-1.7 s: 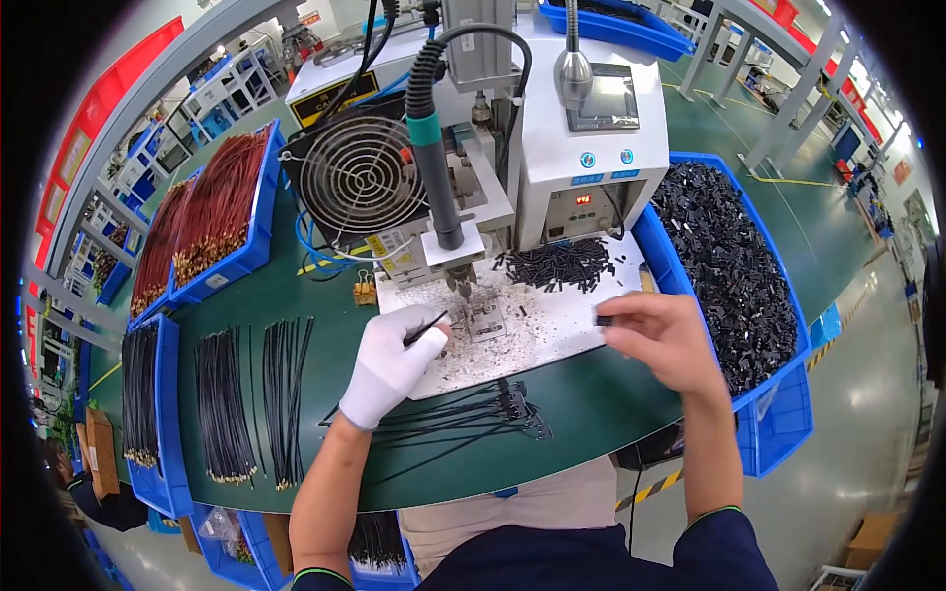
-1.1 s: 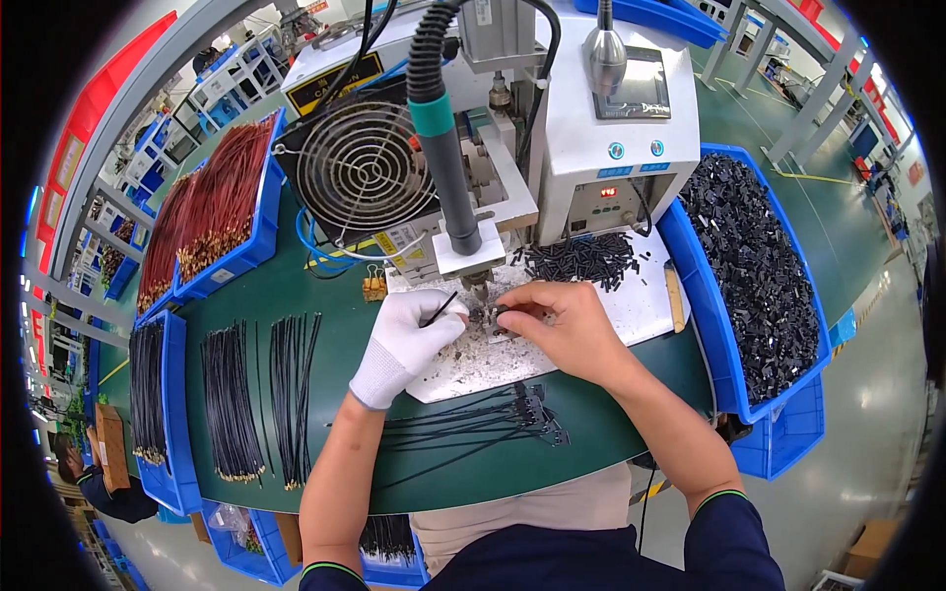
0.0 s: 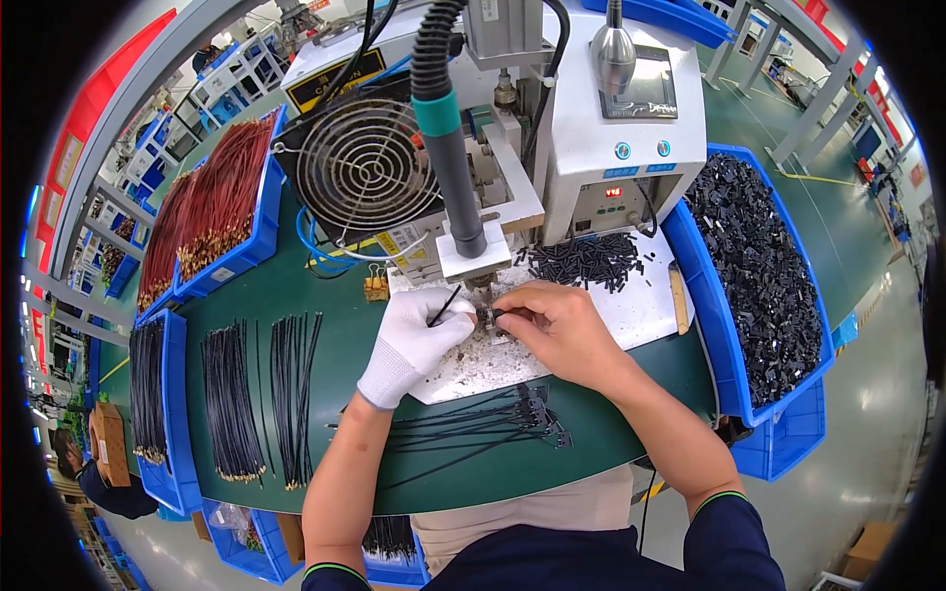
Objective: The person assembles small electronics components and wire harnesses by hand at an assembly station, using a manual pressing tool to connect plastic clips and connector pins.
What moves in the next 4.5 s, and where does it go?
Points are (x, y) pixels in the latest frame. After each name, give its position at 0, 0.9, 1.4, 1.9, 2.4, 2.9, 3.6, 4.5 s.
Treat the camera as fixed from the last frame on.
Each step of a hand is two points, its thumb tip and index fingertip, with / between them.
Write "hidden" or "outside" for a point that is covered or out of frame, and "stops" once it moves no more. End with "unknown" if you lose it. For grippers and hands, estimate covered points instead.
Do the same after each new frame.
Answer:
thin black cable: (467, 318) (470, 317) (472, 317) (471, 318) (474, 348) (462, 422) hidden hidden
thin black cable: (438, 315) (438, 319) (441, 316) (440, 317) (437, 345) (447, 402) (451, 389) (429, 387)
small black plastic connector: (492, 316) (493, 315) (493, 315) (494, 315) (513, 349) (526, 402) hidden hidden
left hand: (466, 322)/(467, 323) (471, 318)/(458, 328) (470, 320)/(467, 325) (470, 321)/(470, 324) (451, 346)/(453, 344) (486, 395)/(485, 381) (486, 383)/(489, 374) (493, 373)/(491, 366)
right hand: (499, 324)/(494, 306) (500, 324)/(496, 305) (501, 324)/(496, 307) (501, 324)/(496, 307) (516, 361)/(514, 342) (523, 414)/(523, 390) (517, 388)/(513, 375) (529, 356)/(525, 348)

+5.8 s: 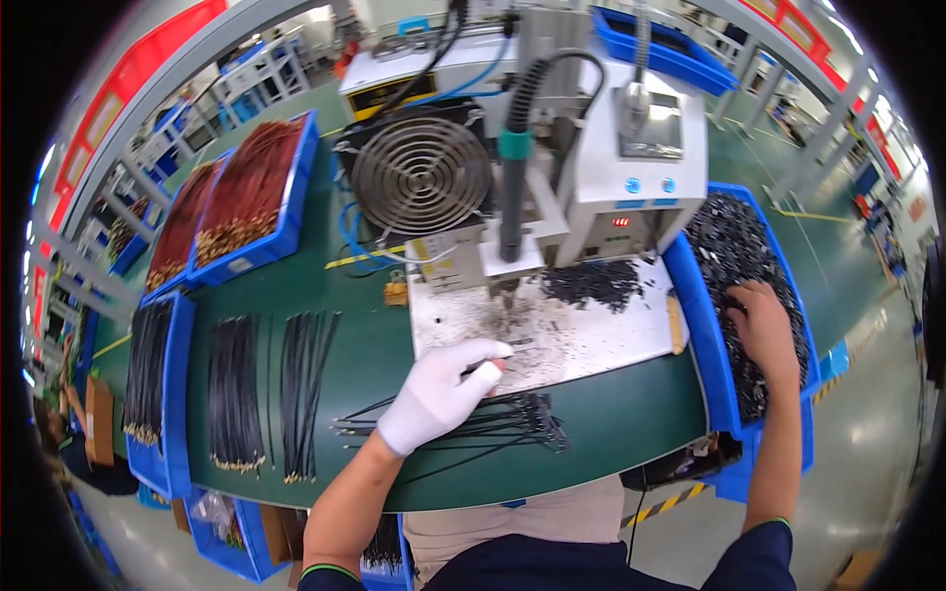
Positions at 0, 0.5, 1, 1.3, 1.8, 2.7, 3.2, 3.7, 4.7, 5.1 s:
thin black cable: (429, 384) (419, 379) (413, 369) (407, 361) (410, 347) (413, 346) (414, 345) (412, 345) (410, 351) (443, 404)
small black plastic connector: hidden (721, 312) (551, 333) (522, 317) (502, 324) (500, 325) (501, 324) (500, 323) (501, 333) (529, 384)
left hand: (492, 367)/(497, 354) (485, 359)/(491, 343) (476, 352)/(480, 345) (469, 348)/(466, 339) (471, 332)/(471, 321) (479, 332)/(474, 329) (479, 332)/(474, 328) (479, 331)/(474, 325) (476, 342)/(470, 335) (444, 409)/(443, 400)
right hand: (733, 312)/(732, 299) (722, 322)/(723, 312) (554, 341)/(553, 330) (525, 327)/(523, 316) (508, 333)/(505, 320) (506, 333)/(502, 321) (508, 331)/(504, 318) (507, 332)/(504, 316) (510, 340)/(509, 326) (529, 395)/(526, 372)

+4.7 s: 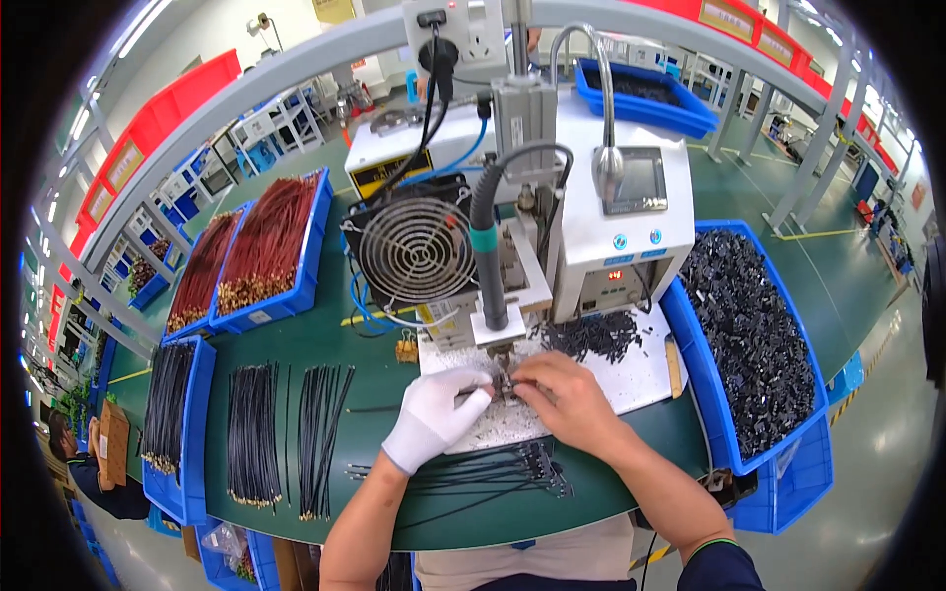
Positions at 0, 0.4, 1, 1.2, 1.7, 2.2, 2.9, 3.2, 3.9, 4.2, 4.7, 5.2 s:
thin black cable: (426, 402) (456, 450) hidden hidden hidden hidden hidden hidden hidden hidden hidden hidden
small black plastic connector: (510, 386) (536, 433) hidden hidden hidden hidden hidden hidden hidden hidden hidden hidden
left hand: (487, 395)/(482, 388) (456, 455)/(456, 447) (462, 506)/(442, 471) (459, 510)/(432, 469) (454, 502)/(430, 466) (453, 504)/(430, 467) (458, 504)/(429, 473) (451, 506)/(430, 470) (463, 508)/(432, 472) (455, 495)/(440, 475) (448, 492)/(447, 484) (347, 428)/(345, 427)
right hand: (518, 392)/(517, 380) (535, 443)/(533, 422) (606, 433)/(595, 464) (617, 438)/(598, 465) (609, 448)/(588, 460) (601, 456)/(580, 467) (594, 461)/(573, 466) (601, 462)/(575, 466) (609, 454)/(587, 454) (613, 449)/(592, 448) (612, 452)/(592, 456) (608, 430)/(595, 448)

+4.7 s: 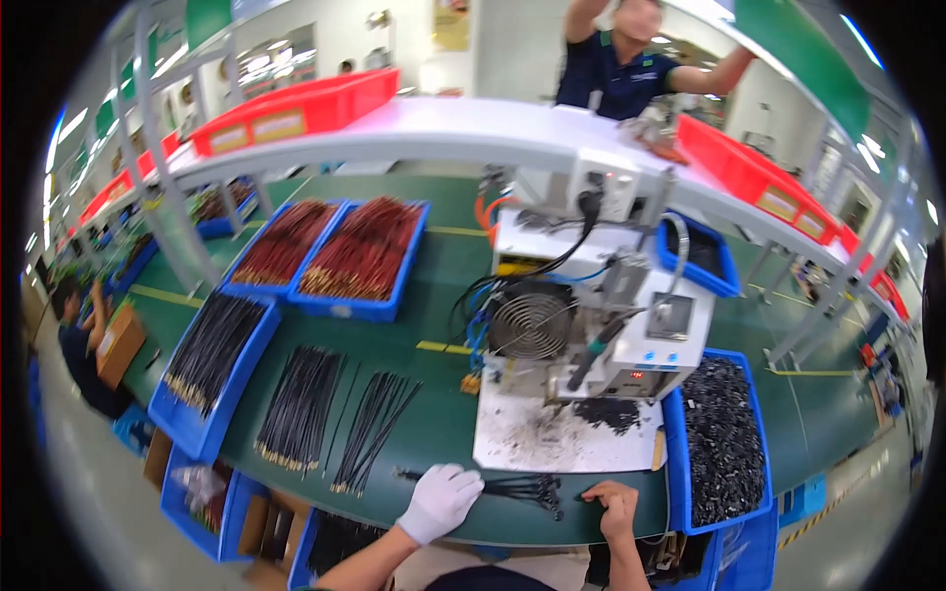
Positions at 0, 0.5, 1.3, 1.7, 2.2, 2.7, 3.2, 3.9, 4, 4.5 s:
thin black cable: hidden hidden hidden (389, 394) (446, 462) (481, 473) (491, 462) (497, 462) (495, 453) (481, 446)
left hand: (475, 495)/(478, 487) (411, 423)/(409, 422) (408, 394)/(409, 396) (402, 381)/(405, 378) (488, 463)/(496, 459) (535, 492)/(536, 487) (542, 476)/(539, 471) (547, 481)/(548, 479) (544, 479)/(547, 474) (528, 476)/(531, 471)
right hand: (603, 497)/(585, 498) (604, 480)/(590, 492) (583, 488)/(586, 496) (581, 486)/(585, 495) (572, 494)/(576, 479) (548, 493)/(547, 484) (552, 476)/(552, 469) (560, 482)/(565, 480) (566, 481)/(571, 480) (561, 470)/(601, 481)

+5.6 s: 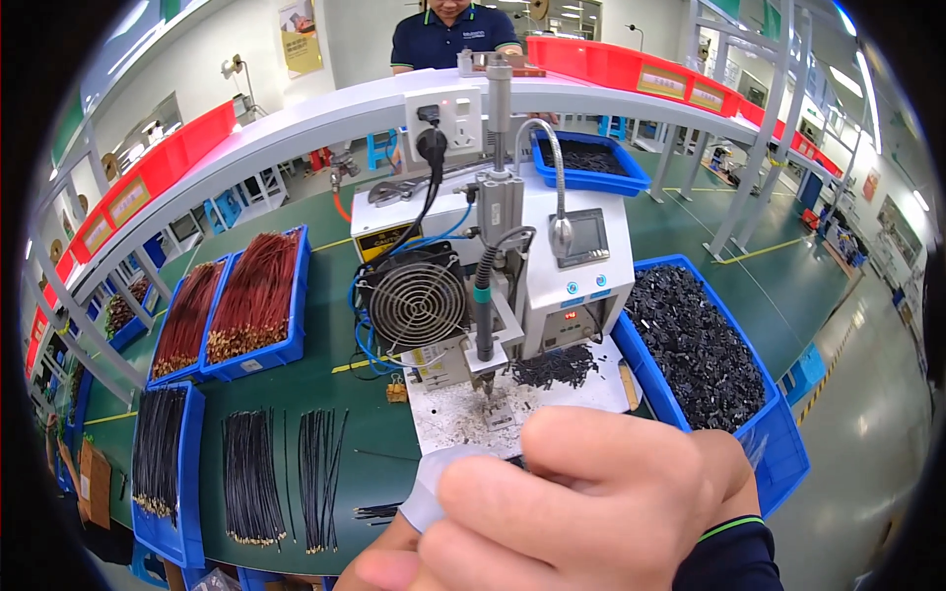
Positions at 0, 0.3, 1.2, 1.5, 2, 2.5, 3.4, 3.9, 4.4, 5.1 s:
right hand: outside/(513, 586) (456, 521)/(531, 511) (529, 465)/(562, 480) (529, 465)/(563, 481) (385, 508)/(396, 510) (456, 500)/(448, 498) (565, 432)/(546, 430) (562, 418)/(553, 433) (569, 412)/(549, 434) (568, 410)/(549, 432)

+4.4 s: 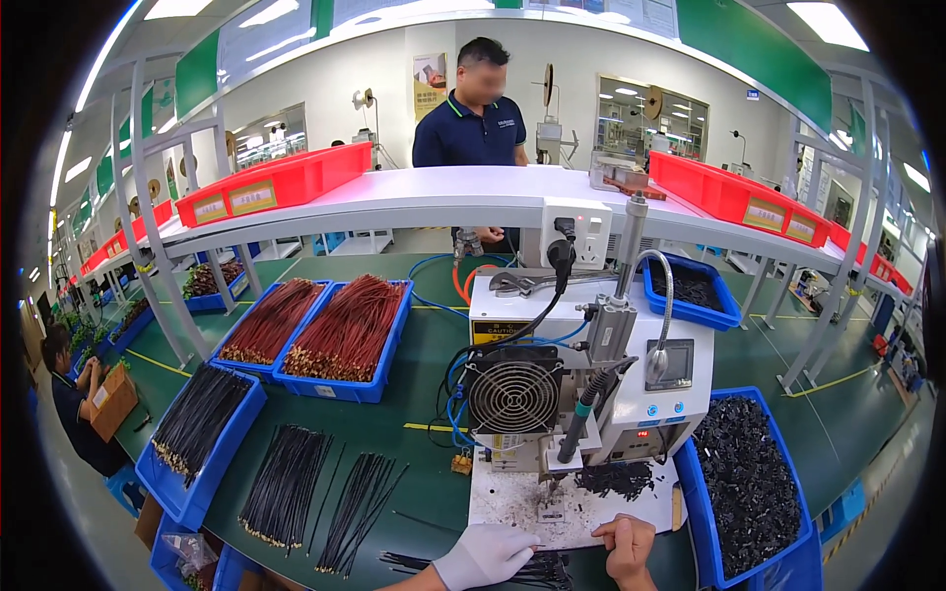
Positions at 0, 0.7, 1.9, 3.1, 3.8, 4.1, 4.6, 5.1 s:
thin black cable: (464, 533) (468, 535) (466, 538) (480, 544) stops
short black sleeve tube: hidden hidden hidden hidden hidden hidden (574, 511) (550, 533)
right hand: (617, 521)/(592, 536) (617, 518)/(592, 534) (538, 563)/(547, 541) (546, 550)/(549, 544) (583, 510)/(580, 504) (583, 510)/(578, 503) (575, 517)/(573, 511) (555, 535)/(555, 527)

